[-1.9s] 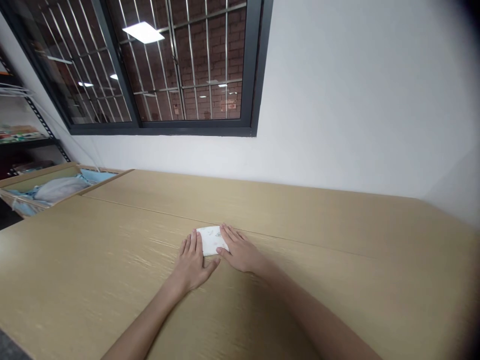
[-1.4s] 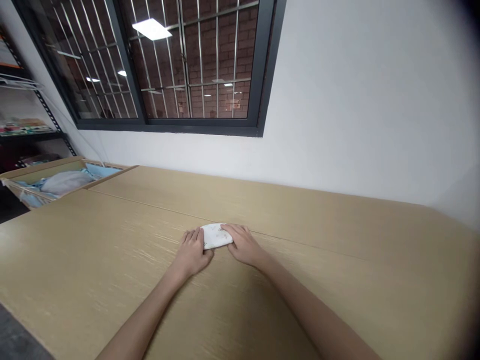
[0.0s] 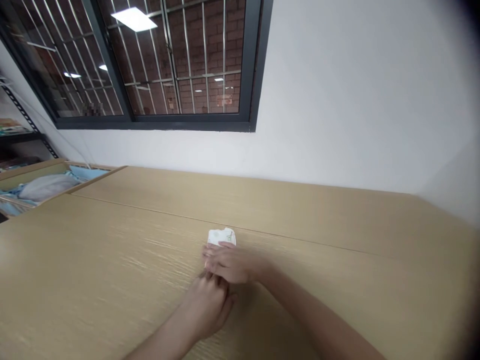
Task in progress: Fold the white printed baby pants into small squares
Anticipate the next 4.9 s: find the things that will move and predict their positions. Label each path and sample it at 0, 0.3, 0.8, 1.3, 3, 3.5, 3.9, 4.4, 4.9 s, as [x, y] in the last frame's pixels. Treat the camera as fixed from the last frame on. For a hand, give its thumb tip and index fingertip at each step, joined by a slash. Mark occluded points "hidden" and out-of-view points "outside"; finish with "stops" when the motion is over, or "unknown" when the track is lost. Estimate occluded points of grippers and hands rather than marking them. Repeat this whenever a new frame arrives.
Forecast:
white printed baby pants: [221, 243] [219, 253] [221, 253] [222, 253] outside outside outside [209, 272] [211, 254]
left hand: [232, 295]/[231, 281] [231, 295]/[229, 267] [205, 249]/[203, 258] [208, 251]/[206, 257] unknown
right hand: [207, 267]/[198, 268] [221, 244]/[212, 232] [235, 225]/[228, 217] [232, 229]/[224, 225] outside outside [205, 317]/[214, 282] [241, 223]/[236, 225] [238, 217]/[235, 217]

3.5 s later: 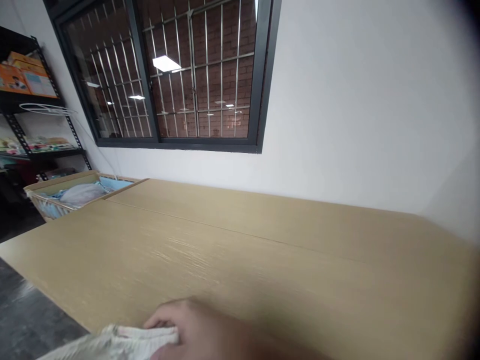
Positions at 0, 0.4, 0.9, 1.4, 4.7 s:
white printed baby pants: [120, 345] [188, 305] [222, 269] [222, 258] [202, 267]
right hand: outside/[149, 335] [233, 254]/[235, 245] [250, 229]/[245, 232] [246, 226]/[244, 227] [181, 322]/[169, 293]

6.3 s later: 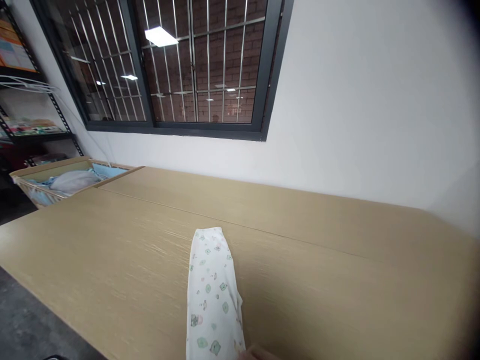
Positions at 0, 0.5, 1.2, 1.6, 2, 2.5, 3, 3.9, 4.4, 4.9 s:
white printed baby pants: [212, 289] [218, 296] [219, 274] [214, 263] [215, 276] [215, 276] [212, 260] [214, 244] [212, 247] [211, 248]

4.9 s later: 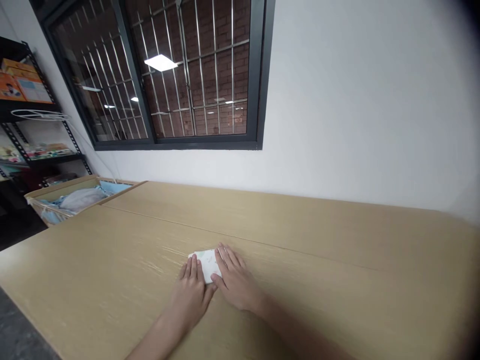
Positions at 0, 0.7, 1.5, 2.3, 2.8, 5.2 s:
white printed baby pants: [208, 265] [212, 265] [219, 249] [216, 251] [217, 257] outside
left hand: [213, 284]/[200, 262] [208, 285]/[206, 273] [204, 251]/[205, 240] [231, 301]/[237, 281] [228, 293]/[229, 273] unknown
right hand: [213, 275]/[214, 251] [223, 288]/[213, 257] [225, 232]/[226, 220] [210, 273]/[195, 271] [222, 246]/[215, 235] outside

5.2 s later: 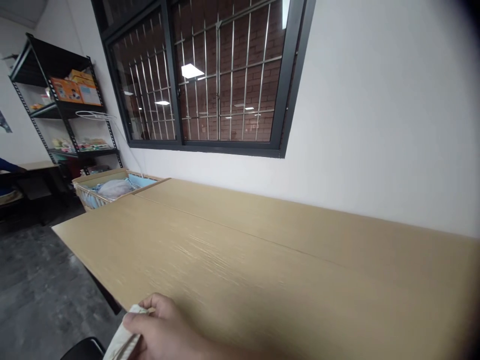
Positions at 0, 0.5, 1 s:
white printed baby pants: [126, 336] [138, 325] [245, 294]
right hand: [116, 321]/[132, 312] [177, 355]/[174, 306] [284, 246]/[276, 245]

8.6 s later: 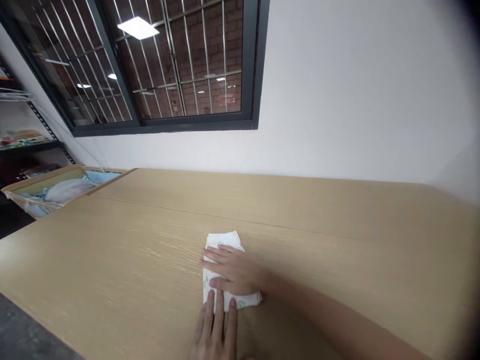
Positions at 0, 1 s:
white printed baby pants: [227, 274] [227, 261]
left hand: [250, 353]/[233, 301] [211, 281]/[213, 287]

